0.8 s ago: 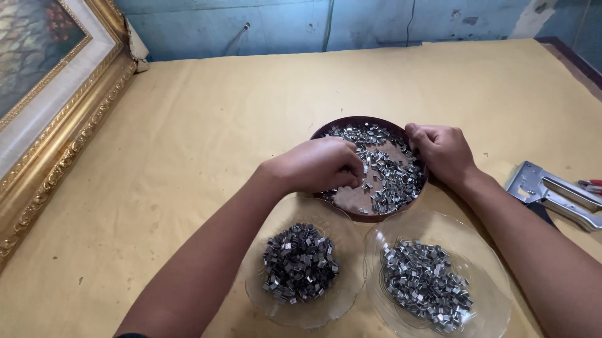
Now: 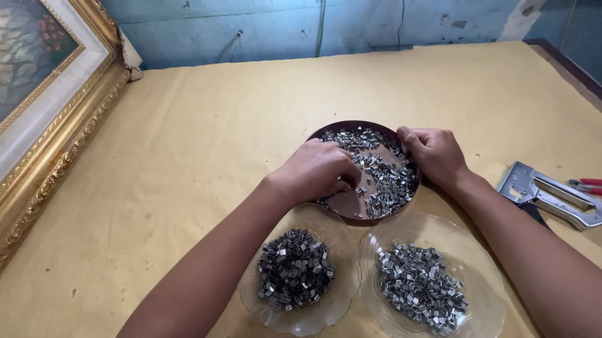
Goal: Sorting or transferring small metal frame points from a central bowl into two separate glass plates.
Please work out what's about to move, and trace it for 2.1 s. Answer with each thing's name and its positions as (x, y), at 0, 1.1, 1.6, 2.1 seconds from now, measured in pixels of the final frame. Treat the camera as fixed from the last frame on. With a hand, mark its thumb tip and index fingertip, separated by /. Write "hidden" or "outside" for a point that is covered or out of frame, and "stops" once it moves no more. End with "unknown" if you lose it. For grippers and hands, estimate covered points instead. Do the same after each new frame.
left hand: (347, 189)/(352, 187) (301, 217)/(325, 211) (342, 182)/(345, 179) (372, 195)/(372, 194)

